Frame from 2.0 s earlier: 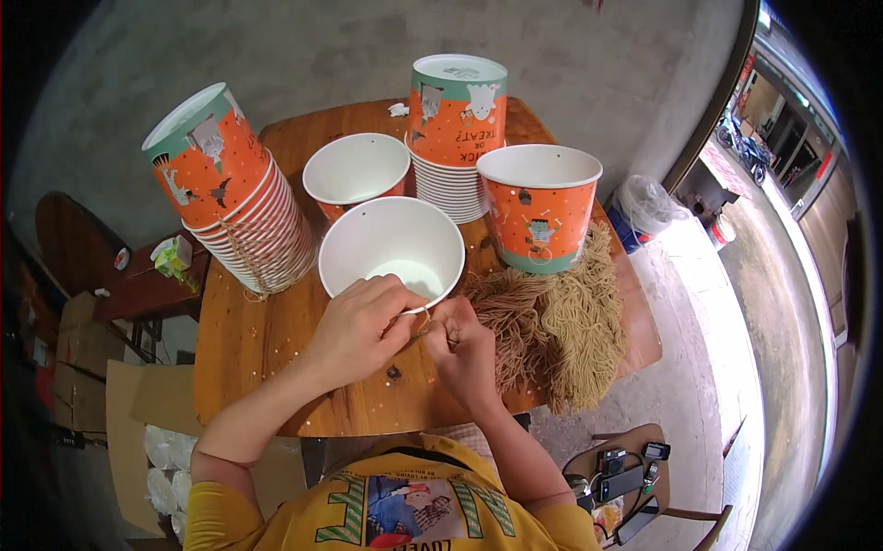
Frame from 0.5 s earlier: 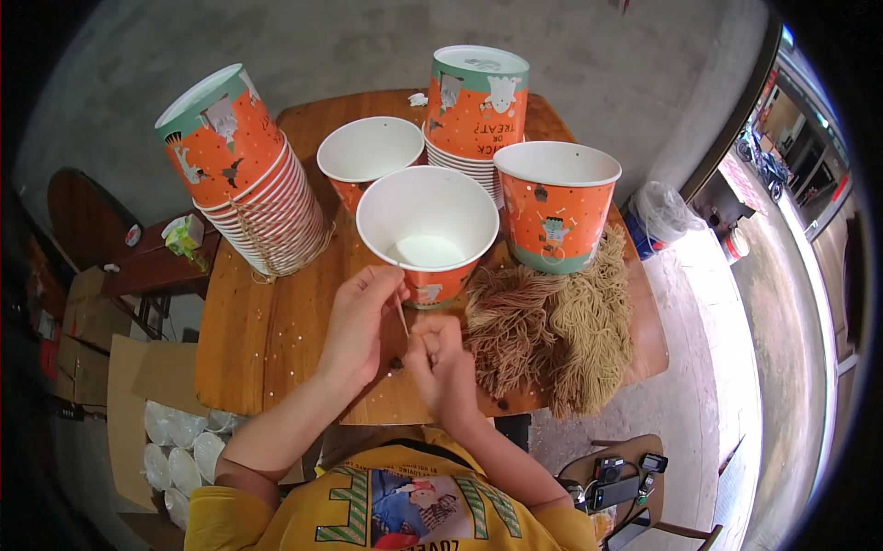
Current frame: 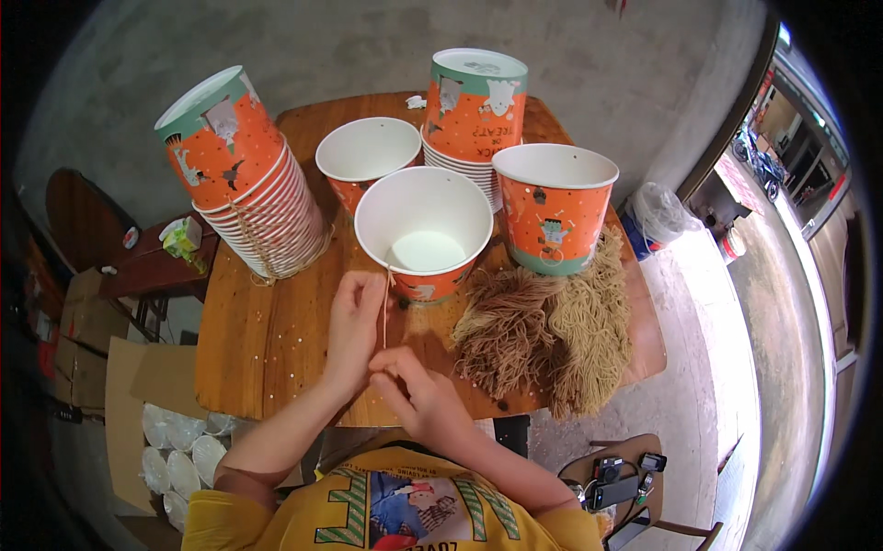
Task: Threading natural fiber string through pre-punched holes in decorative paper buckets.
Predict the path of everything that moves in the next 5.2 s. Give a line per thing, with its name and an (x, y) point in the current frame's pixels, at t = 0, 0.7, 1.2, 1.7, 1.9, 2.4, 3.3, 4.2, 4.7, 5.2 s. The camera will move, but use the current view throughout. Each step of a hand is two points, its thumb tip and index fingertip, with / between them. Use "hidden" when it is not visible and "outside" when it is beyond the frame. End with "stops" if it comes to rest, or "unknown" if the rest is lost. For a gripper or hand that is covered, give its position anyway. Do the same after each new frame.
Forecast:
orange Halloween paper bucket: (424, 233) (401, 249) (343, 266) (333, 257) (340, 253) (347, 251) (345, 257) stops
strand of tan twine: (385, 317) (371, 297) (357, 275) (376, 253) (396, 247) (407, 236) (411, 250) stops
left hand: (387, 287)/(388, 297) (360, 273)/(351, 272) (278, 287)/(276, 280) (401, 325)/(397, 303) (385, 307)/(386, 289) (420, 299)/(424, 277) (380, 329)/(386, 295) (374, 297)/(384, 287) (380, 299)/(385, 295) (386, 297)/(384, 297)
right hand: (381, 377)/(380, 364) outside (443, 227)/(433, 269) (464, 219)/(449, 249) (456, 277)/(446, 259) (417, 311)/(416, 283) (413, 316)/(420, 314) (404, 316)/(413, 309) stops

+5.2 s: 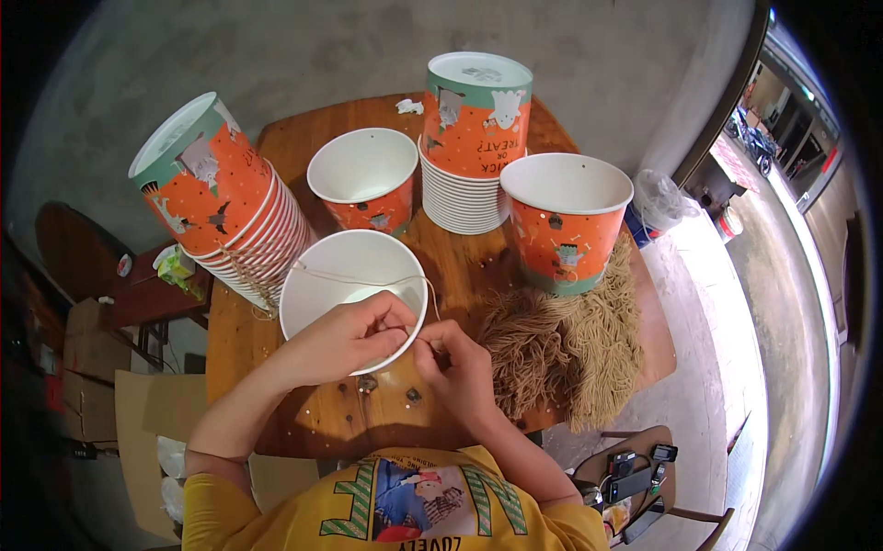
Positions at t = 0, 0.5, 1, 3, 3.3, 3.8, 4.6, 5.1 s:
orange Halloween paper bucket: (353, 296) (352, 297) (361, 298) stops
strand of tan twine: (421, 278) (411, 298) (371, 286) (376, 276) (374, 276) (370, 276) stops
left hand: (403, 335)/(400, 334) (393, 309)/(389, 305) (417, 327)/(423, 299) (416, 326)/(425, 314) (420, 329)/(421, 316) (418, 337)/(420, 318) (413, 334)/(408, 325) (419, 337)/(413, 315)
right hand: (416, 347)/(425, 342) (437, 321)/(443, 315) (420, 315)/(420, 315) (444, 345)/(435, 330) (436, 338)/(439, 325) (433, 340)/(438, 328) (431, 341)/(436, 337) (435, 333)/(444, 322)

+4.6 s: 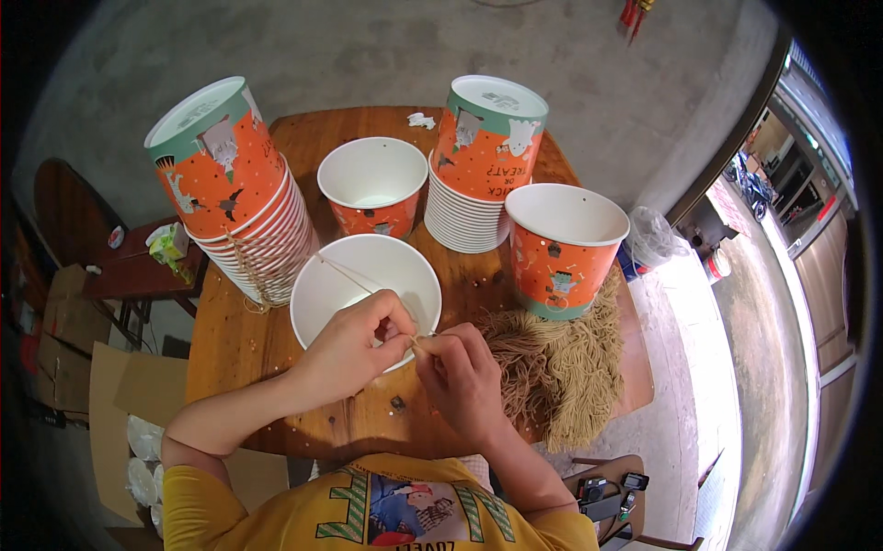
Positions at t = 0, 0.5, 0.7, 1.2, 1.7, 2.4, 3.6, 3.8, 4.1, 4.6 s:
strand of tan twine: (370, 288) (364, 286) (363, 285) (360, 285) (362, 294) (366, 290) (380, 292) (381, 292) (382, 293) (392, 307)
left hand: (404, 343)/(400, 334) (411, 346)/(407, 324) (410, 344)/(408, 320) (413, 341)/(407, 313) (416, 341)/(411, 315) (418, 338)/(413, 316) (402, 344)/(404, 337) (405, 345)/(405, 338) (398, 344)/(402, 338) (387, 375)/(399, 363)
right hand: (421, 352)/(427, 348) (426, 344)/(436, 334) (429, 344)/(434, 338) (432, 341)/(434, 331) (437, 332)/(434, 335) (431, 342)/(440, 333) (425, 362)/(438, 346) (421, 360)/(431, 342) (430, 360)/(435, 351) (416, 387)/(424, 369)

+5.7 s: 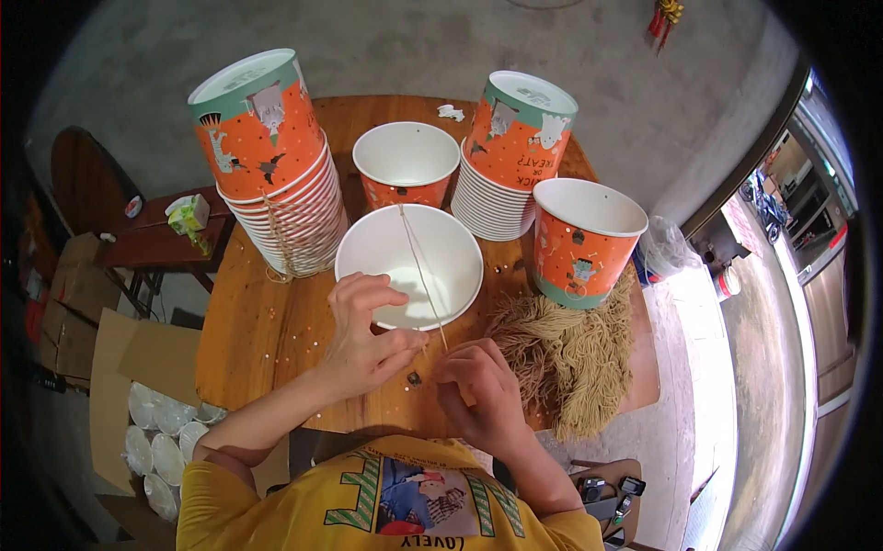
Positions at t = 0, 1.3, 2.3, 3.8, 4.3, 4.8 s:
orange Halloween paper bucket: (408, 267) (413, 277) (333, 253) (263, 120) stops
strand of tan twine: (428, 292) (424, 301) (305, 122) (324, 169) hidden hidden
left hand: (413, 344)/(412, 342) (380, 343)/(389, 342) (222, 251)/(254, 170) (254, 153)/(203, 103) (406, 265)/(417, 242) (536, 259)/(537, 250)
right hand: (440, 385)/(441, 370) (407, 415)/(395, 400) (433, 130)/(430, 145) (335, 136)/(329, 123) (406, 340)/(400, 322) (459, 395)/(453, 379)

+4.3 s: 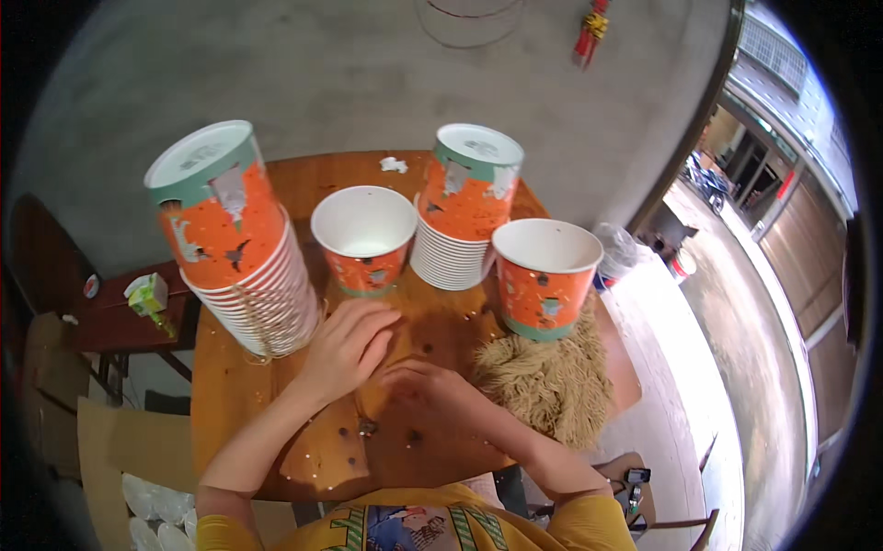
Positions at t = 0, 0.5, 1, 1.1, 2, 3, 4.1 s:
orange Halloween paper bucket: (545, 277) (550, 283) (423, 320) (416, 319) (412, 317) (412, 317) (406, 327)
strand of tan twine: hidden hidden hidden hidden (538, 321) (421, 395) (433, 386)
left hand: (390, 333)/(398, 311) (512, 307)/(511, 298) (396, 382)/(410, 366) (393, 381)/(407, 364) (489, 358)/(502, 328) (423, 406)/(419, 424) (401, 390)/(413, 367)
right hand: (401, 401)/(392, 385) (462, 441)/(453, 428) (556, 363)/(558, 355) (554, 349)/(556, 341) (550, 320)/(550, 316) (438, 418)/(433, 394) (440, 401)/(448, 398)

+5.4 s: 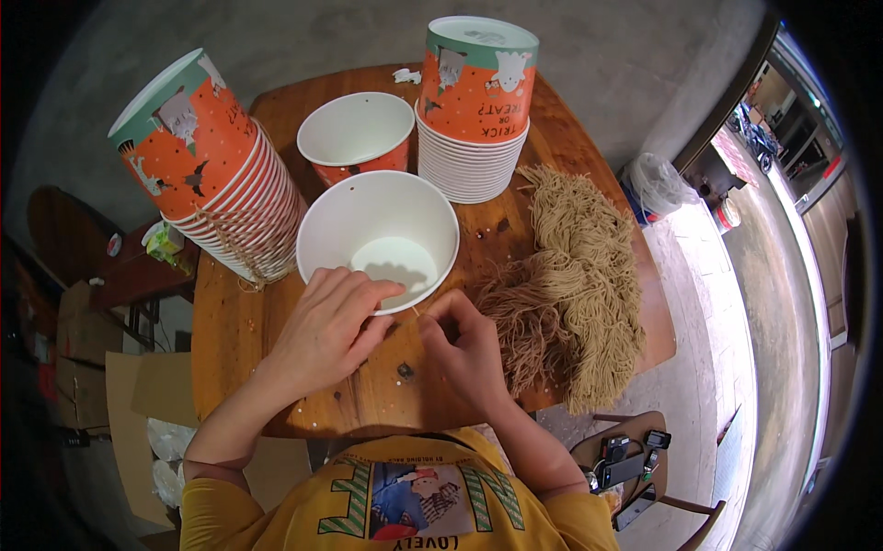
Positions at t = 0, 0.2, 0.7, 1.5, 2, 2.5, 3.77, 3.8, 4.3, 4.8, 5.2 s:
orange Halloween paper bucket: (378, 244) (378, 244) (373, 247) (362, 257) (356, 263) (361, 264) (364, 259) (365, 259) (353, 254) (359, 259) (360, 259)
strand of tan twine: (415, 311) (417, 310) (414, 309) (413, 301) (422, 281) (428, 276) (442, 272) (443, 271) (443, 266) (437, 288) (449, 269)
left hand: (383, 321)/(394, 291) (379, 296)/(385, 270) (401, 304)/(405, 301) (411, 282)/(404, 287) (424, 287)/(429, 295) (430, 298)/(436, 302) (443, 304)/(429, 270) (444, 303)/(429, 267) (436, 278)/(424, 259) (427, 279)/(430, 271) (419, 287)/(426, 265)
right hand: (423, 322)/(430, 329) (419, 316)/(426, 321) (419, 313)/(425, 319) (430, 319)/(434, 319) (428, 289)/(424, 288) (437, 253)/(438, 244) (455, 277)/(460, 265) (457, 274)/(461, 262) (458, 281)/(459, 260) (430, 304)/(448, 300) (468, 272)/(456, 280)

